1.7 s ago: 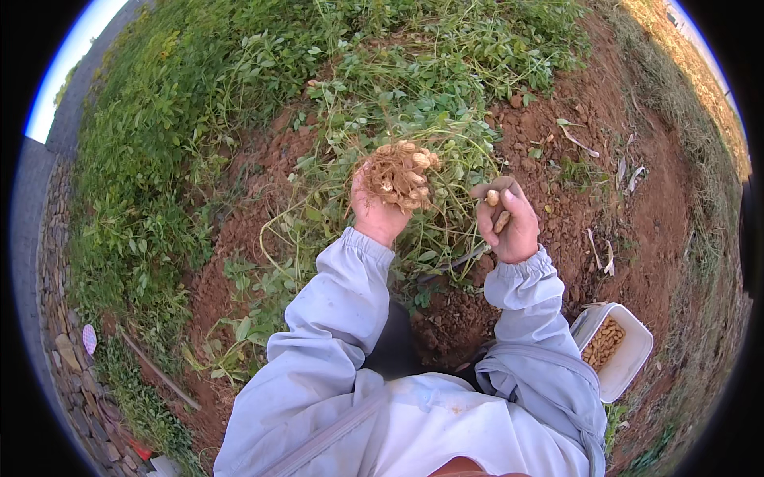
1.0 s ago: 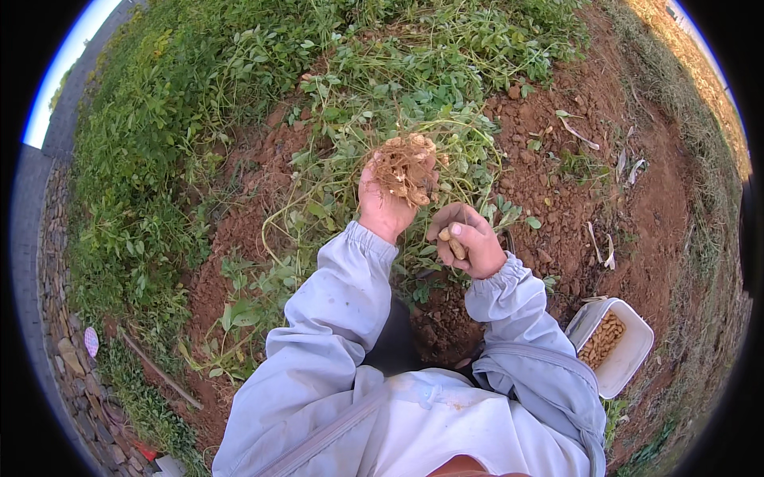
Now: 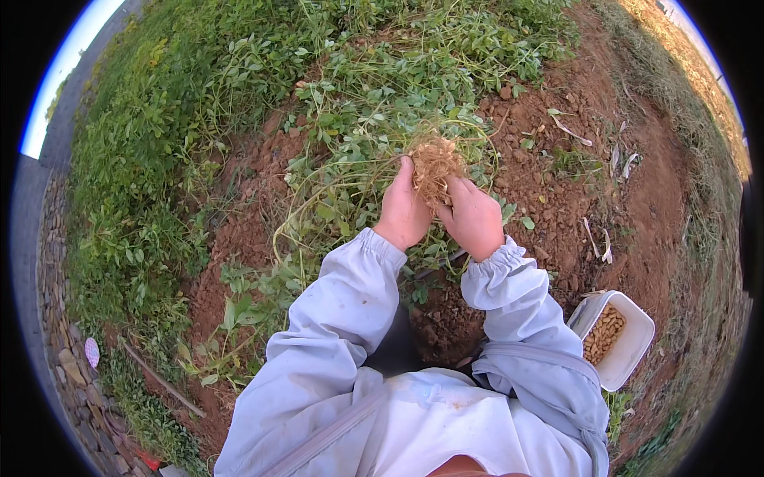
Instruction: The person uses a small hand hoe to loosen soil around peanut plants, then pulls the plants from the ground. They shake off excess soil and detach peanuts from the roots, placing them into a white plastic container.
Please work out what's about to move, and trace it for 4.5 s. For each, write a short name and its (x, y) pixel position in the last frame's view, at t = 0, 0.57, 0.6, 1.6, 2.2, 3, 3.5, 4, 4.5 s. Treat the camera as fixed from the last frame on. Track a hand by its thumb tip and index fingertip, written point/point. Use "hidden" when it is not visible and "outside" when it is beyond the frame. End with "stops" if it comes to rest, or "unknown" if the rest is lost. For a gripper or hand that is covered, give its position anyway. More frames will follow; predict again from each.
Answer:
uprooted peanut plant: (432, 169) (452, 178) (454, 174) (452, 201) (422, 198) (422, 203) (425, 208) (421, 207) (415, 198)
handful of peanut pods: (435, 228) (437, 227) (439, 239) hidden hidden hidden (477, 228) (449, 292) (450, 300)
left hand: (405, 158)/(437, 152) (431, 169)/(454, 171) (428, 166)/(453, 168) (444, 218)/(451, 223) (405, 192)/(427, 172) (385, 195)/(418, 183) (392, 197)/(422, 186) (391, 192)/(424, 188) (382, 182)/(415, 175)
right hand: (435, 202)/(445, 181) (430, 239)/(434, 231) (428, 256)/(433, 248) (469, 241)/(472, 218) (490, 251)/(489, 236) (475, 232)/(477, 205) (461, 240)/(473, 223) (441, 304)/(445, 285) (443, 302)/(427, 274)

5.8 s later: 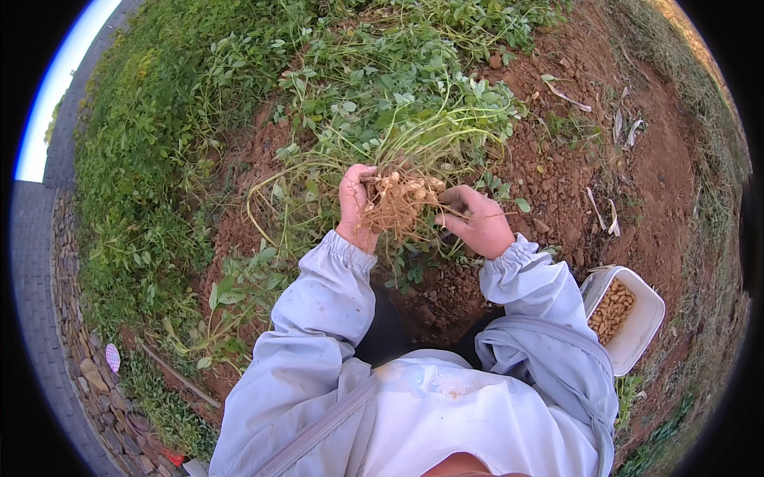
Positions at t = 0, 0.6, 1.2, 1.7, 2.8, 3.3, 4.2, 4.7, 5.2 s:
uprooted peanut plant: (399, 181) (398, 187) (406, 186) (404, 176) (414, 161) (444, 173) (440, 173) (429, 162) (445, 162)
handful of peanut pods: hidden (428, 266) (425, 299) (476, 241) (459, 290) hidden hidden hidden hidden
single peanut pod: hidden hidden hidden hidden hidden hidden (494, 247) (550, 232) (546, 250)
left hand: (365, 167)/(396, 159) (375, 171)/(405, 163) (381, 171)/(409, 160) (377, 159)/(406, 155) (386, 145)/(403, 139) (427, 160)/(421, 126) (423, 157)/(438, 147) (391, 136)/(417, 133) (405, 139)/(426, 139)
right hand: (439, 218)/(445, 197) (418, 272)/(426, 259) (422, 305)/(425, 291) (473, 221)/(454, 229) (458, 298)/(461, 282) (599, 262)/(603, 252) (503, 229)/(486, 252) (570, 228)/(549, 226) (561, 242)/(546, 240)

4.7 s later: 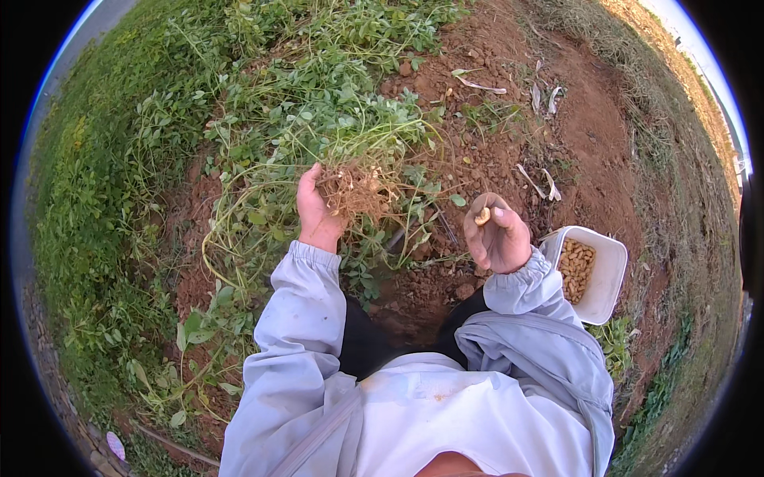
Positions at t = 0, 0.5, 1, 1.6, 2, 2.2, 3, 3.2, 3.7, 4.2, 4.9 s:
uprooted peanut plant: (356, 181) (370, 177) (374, 178) (367, 176) (357, 174) (379, 172) (327, 160) (317, 155) (325, 161) (343, 168) (351, 176)
single peanut pod: (482, 216) (483, 233) (489, 224) hidden hidden hidden hidden hidden hidden hidden hidden
left hand: (315, 165)/(338, 156) (328, 165)/(349, 160) (337, 165)/(356, 162) (329, 163)/(352, 159) (312, 162)/(346, 154) (336, 154)/(372, 146) (294, 119)/(303, 114) (274, 134)/(294, 130) (277, 144)/(294, 137) (340, 160)/(338, 141) (332, 162)/(336, 154)
right hand: (501, 207)/(480, 210) (497, 222)/(482, 224) (494, 215)/(490, 217) (478, 221)/(477, 210) (586, 243)/(592, 235) (477, 217)/(497, 171) (389, 104)/(388, 83) (343, 197)/(352, 176) (362, 207)/(367, 196) (334, 149)/(339, 128) (367, 128)/(360, 137)

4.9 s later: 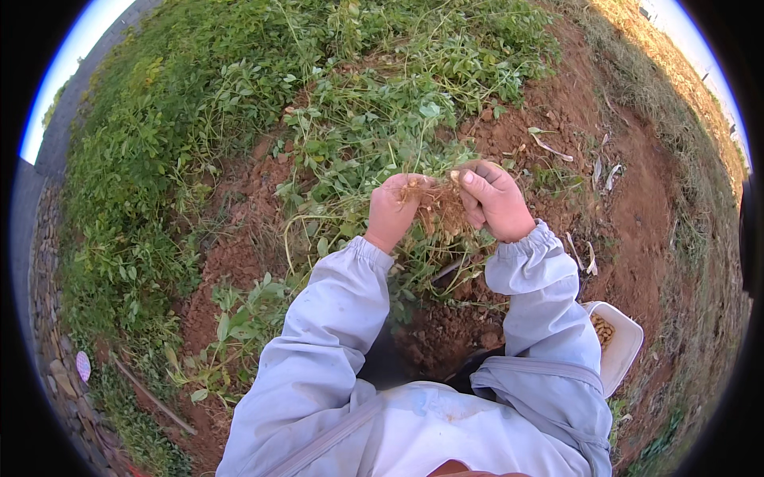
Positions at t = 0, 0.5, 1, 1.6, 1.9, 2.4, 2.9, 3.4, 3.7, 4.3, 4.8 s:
uprooted peanut plant: (434, 205) (411, 198) (423, 191) (416, 200) (405, 198) (402, 196) (440, 209) (448, 214) (395, 189) (428, 192) (419, 187)
handful of peanut pods: (456, 176) (456, 177) (456, 177) (469, 179) (500, 194) (503, 215) hidden hidden hidden hidden hidden
left hand: (421, 188)/(427, 181) (385, 169)/(390, 165) (415, 187)/(409, 173) (409, 179)/(404, 171) (389, 176)/(386, 167) (390, 175)/(385, 170) (439, 205)/(434, 192) (442, 203)/(433, 189) (364, 144)/(373, 144) (392, 143)/(408, 147) (384, 145)/(398, 148)
right hand: (469, 169)/(458, 174) (441, 189)/(445, 179) (437, 181)/(447, 170) (463, 174)/(467, 178) (508, 185)/(505, 178) (500, 202)/(492, 189) (455, 214)/(455, 195) (469, 206)/(471, 195) (614, 249)/(612, 244) (493, 241)/(502, 229) (491, 270)/(483, 254)

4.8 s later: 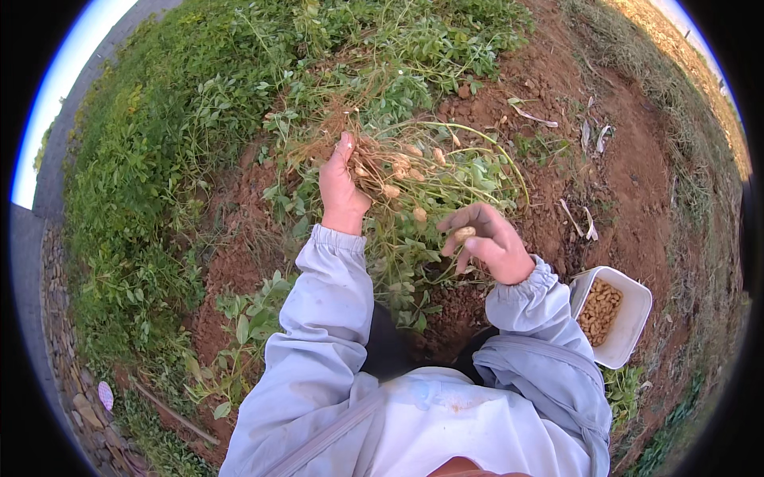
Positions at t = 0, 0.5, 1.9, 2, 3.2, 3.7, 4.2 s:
uprooted peanut plant: (384, 169) (392, 177) (390, 174) (389, 175) (400, 181) (415, 189) (419, 181)
handful of peanut pods: (464, 234) hidden (415, 219) (416, 218) (433, 194) (439, 220) (463, 191)
left hand: (343, 135)/(358, 135) (349, 142)/(364, 143) (360, 140)/(367, 141) (361, 140)/(368, 141) (389, 152)/(388, 147) (400, 156)/(402, 155) (401, 151)/(403, 152)
right hand: (464, 242)/(455, 227) (444, 177)/(453, 168) (402, 237)/(409, 213) (402, 227)/(411, 206) (417, 202)/(435, 181) (430, 226)/(438, 203) (452, 201)/(460, 190)

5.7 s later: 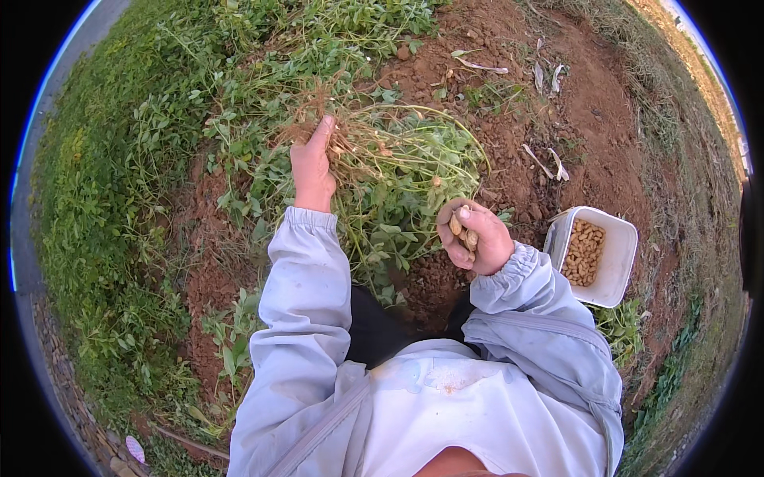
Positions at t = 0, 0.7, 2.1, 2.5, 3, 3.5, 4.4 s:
uprooted peanut plant: (376, 153) (318, 162) (318, 162) (289, 144) (266, 147) (272, 142) (341, 129)
handful of peanut pods: (463, 233) hidden hidden hidden (377, 181) (382, 210) (391, 268)
left hand: (318, 117)/(323, 116) (430, 163)/(421, 110) (306, 159)/(311, 160) (310, 156)/(325, 145) (283, 146)/(304, 137) (304, 143)/(323, 134) (383, 146)/(383, 107)
right hand: (467, 206)/(447, 218) (416, 201)/(413, 185) (398, 224)/(393, 210) (362, 164)/(369, 155) (373, 165)/(368, 167) (338, 155)/(339, 148) (387, 256)/(390, 256)

